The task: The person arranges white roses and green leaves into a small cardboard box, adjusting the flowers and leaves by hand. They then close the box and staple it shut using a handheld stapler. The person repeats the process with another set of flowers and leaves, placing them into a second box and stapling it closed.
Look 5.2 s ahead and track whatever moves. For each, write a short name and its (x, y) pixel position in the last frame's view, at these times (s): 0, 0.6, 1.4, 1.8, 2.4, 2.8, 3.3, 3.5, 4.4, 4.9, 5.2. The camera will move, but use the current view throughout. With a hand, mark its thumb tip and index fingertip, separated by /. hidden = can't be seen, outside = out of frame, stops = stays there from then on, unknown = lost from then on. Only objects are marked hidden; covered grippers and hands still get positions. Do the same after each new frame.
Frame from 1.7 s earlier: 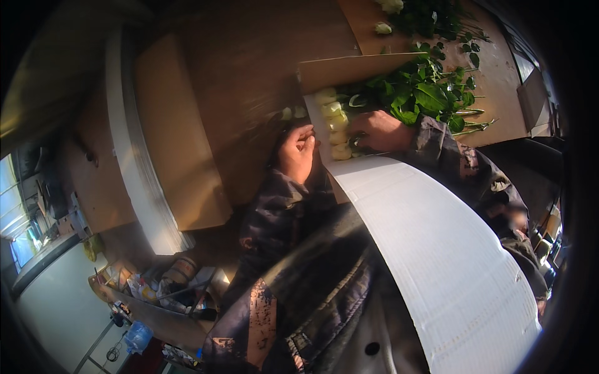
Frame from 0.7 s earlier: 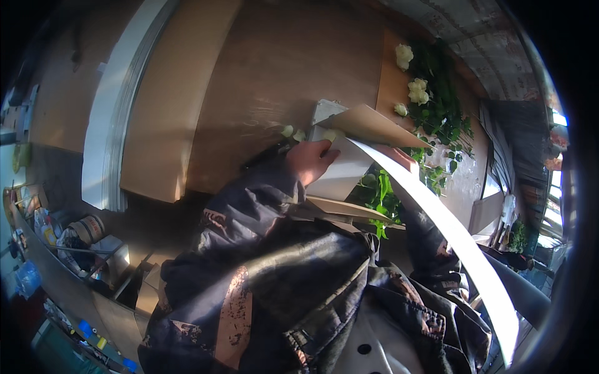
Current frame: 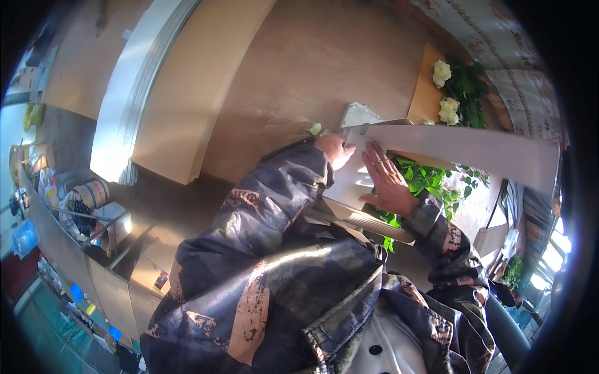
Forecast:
white cardboard strip: (421, 142) (403, 126) (408, 128) (407, 131) (410, 129) (421, 128) (460, 149) stops
black stapler: (287, 151) (287, 151) (301, 144) (302, 139) (331, 115) (341, 114) (365, 136) (383, 141) hidden hidden hidden
bunch of white roses: (463, 112) (463, 112) (463, 112) (463, 112) (463, 112) (463, 112) (463, 112) (463, 112) (486, 134) stops
folded brown cardboard box: (365, 220) (365, 220) (365, 220) (365, 220) (365, 220) (365, 220) (365, 220) (428, 170) (415, 153) stops
left hand: (355, 148)/(341, 149) (345, 127)/(333, 132) (313, 149)/(306, 126) (314, 137)/(314, 134) (325, 112)/(335, 92) (334, 94)/(347, 83) (434, 136)/(439, 129) (469, 155)/(474, 148) unknown
right hand: (364, 199)/(367, 153) (358, 177)/(355, 130) (364, 171)/(368, 130) (358, 180)/(362, 137) (358, 172)/(363, 128) (368, 164)/(374, 122) (462, 198)/(467, 167) (510, 193)/(507, 192) (496, 132)/(496, 127) (498, 126)/(500, 122) (493, 125)/(494, 119)

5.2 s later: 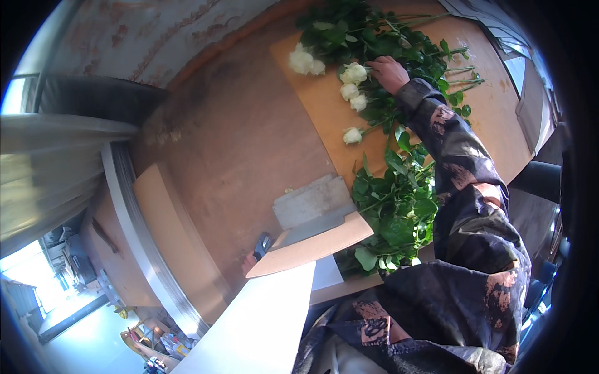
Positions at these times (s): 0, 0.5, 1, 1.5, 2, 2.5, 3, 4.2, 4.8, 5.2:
black stapler: hidden hidden hidden hidden hidden hidden hidden (237, 371) (262, 253) (262, 253)
bunch of white roses: (395, 77) (391, 81) (380, 92) (352, 114) (351, 117) (354, 120) (357, 113) outside (247, 346) (255, 325)
single white rose: hidden hidden hidden hidden hidden hidden hidden hidden (259, 277) (273, 264)
right hand: (374, 78)/(367, 61) (375, 89)/(366, 76) (351, 108)/(353, 86) (311, 154)/(307, 111) (323, 164)/(303, 149) (336, 167)/(323, 160) (339, 135)/(318, 112) outside outside (224, 367)/(217, 353)

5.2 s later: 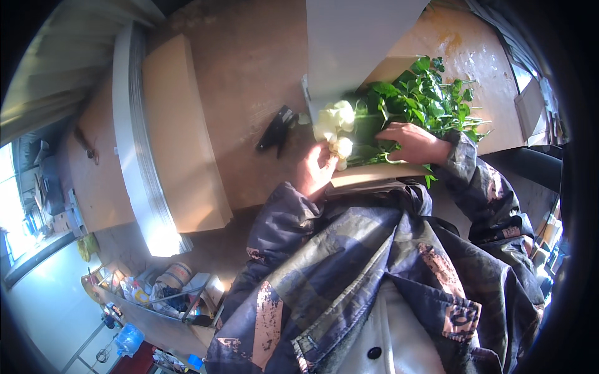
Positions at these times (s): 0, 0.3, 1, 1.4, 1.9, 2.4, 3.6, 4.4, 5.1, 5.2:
bunch of white roses: (379, 126) (374, 116) (369, 112) (356, 117) (352, 117) (364, 76) (363, 90) (393, 80) (390, 75) (386, 73)
single white rose: (343, 113) (343, 113) (343, 113) (343, 113) (343, 113) (343, 113) (372, 65) (464, 41) (409, 101) (407, 99)
left hand: (336, 157)/(330, 143) (337, 152)/(327, 134) (331, 143)/(326, 128) (331, 160)/(326, 141) (324, 163)/(315, 145) (328, 114)/(324, 99) (333, 110)/(331, 89) (368, 112)/(374, 93) (362, 100)/(368, 86) (360, 97)/(366, 81)
right hand: (391, 158)/(377, 135) (385, 143)/(369, 128) (367, 144)/(363, 138) (372, 150)/(381, 143) (342, 140)/(343, 135) (360, 109)/(353, 104) (372, 52)/(370, 44) (469, 41)/(467, 37) (431, 76)/(428, 72) (431, 76)/(426, 71)

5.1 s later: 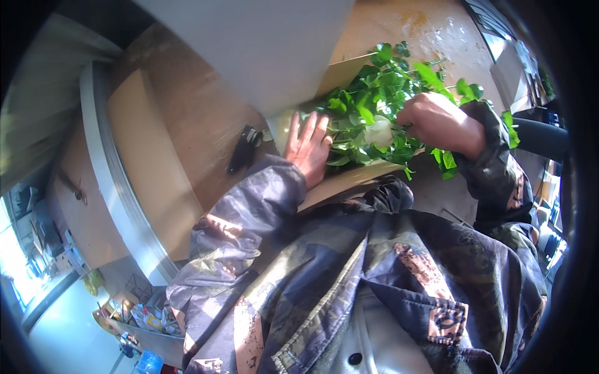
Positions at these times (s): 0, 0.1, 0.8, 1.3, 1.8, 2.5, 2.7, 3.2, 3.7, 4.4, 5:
bunch of white roses: (356, 117) (350, 115) (337, 115) (335, 119) (340, 122) stops
single white rose: (379, 133) (378, 133) (328, 166) (317, 170) (316, 172) (311, 172) stops
left hand: (319, 159)/(326, 137) (317, 155)/(324, 131) (296, 130)/(300, 115) (293, 160)/(294, 148) (305, 174)/(309, 159) (285, 164)/(285, 148) (273, 146)/(267, 129) (288, 137)/(288, 120) (294, 133)/(289, 118) (294, 134)/(288, 121) (294, 134)/(289, 125)
right hand: (413, 133)/(408, 125) (412, 137)/(407, 129) (344, 168)/(343, 162) (337, 168)/(335, 166) (337, 143)/(322, 132) (328, 148)/(304, 133) (329, 146)/(305, 132) (329, 143)/(306, 134) (329, 146)/(305, 133) (314, 113)/(302, 102) (307, 116)/(293, 104)

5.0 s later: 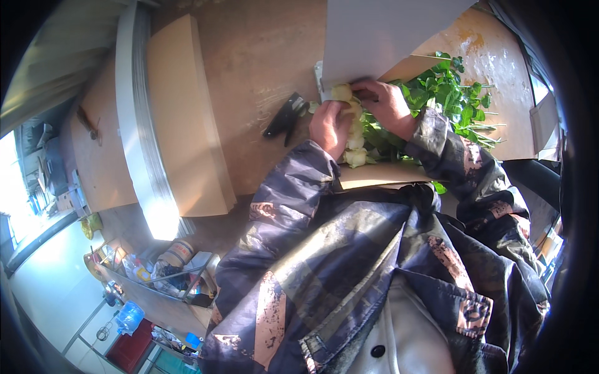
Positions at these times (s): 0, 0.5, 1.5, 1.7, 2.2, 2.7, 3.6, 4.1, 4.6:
bunch of white roses: (398, 117) (397, 119) (396, 117) (397, 118) (400, 117) (395, 120) (400, 117) (397, 118) (429, 100)
left hand: (348, 117)/(345, 107) (325, 116)/(319, 103) (351, 158)/(345, 136) (353, 157)/(348, 138) (345, 117)/(329, 96) (346, 133)/(329, 110) (352, 141)/(342, 134) (324, 119)/(314, 114) (322, 61)/(304, 32)
right hand: (364, 103)/(354, 88) (375, 104)/(361, 86) (370, 122)/(356, 93) (372, 123)/(357, 95) (370, 124)/(355, 95) (371, 127)/(354, 98) (372, 118)/(356, 96) (376, 116)/(360, 91) (395, 123)/(388, 115)

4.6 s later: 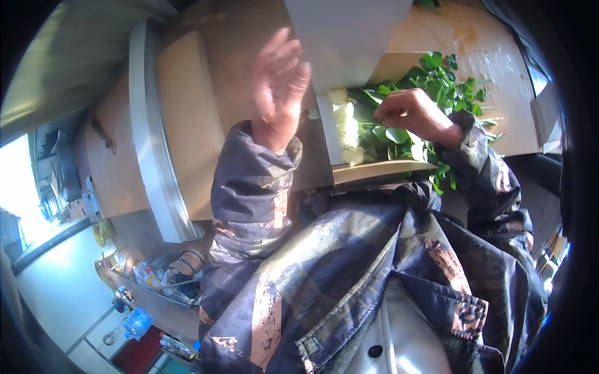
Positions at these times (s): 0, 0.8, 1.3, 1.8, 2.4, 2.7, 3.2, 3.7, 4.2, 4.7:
white cardboard strip: (339, 49) (367, 112) (356, 154) (353, 159) (352, 159) (353, 163) (353, 163) (353, 154) (354, 147) (360, 143)
black stapler: (283, 122) (283, 122) (283, 122) (283, 122) (291, 114) (291, 145) (315, 182) (322, 169) (322, 176) (308, 182)
left hand: (308, 67)/(290, 39) (345, 123)/(344, 112) (348, 186)/(351, 173) (301, 143)/(281, 128) (296, 130)/(276, 114) (292, 156)/(297, 145) (314, 194)/(303, 169) (308, 177)/(307, 156) (309, 190)/(303, 176) (301, 192)/(296, 169)
right hand: (389, 123)/(382, 115) (388, 102)/(377, 95) (379, 158)/(347, 114) (379, 156)/(338, 121) (375, 157)/(335, 125) stops

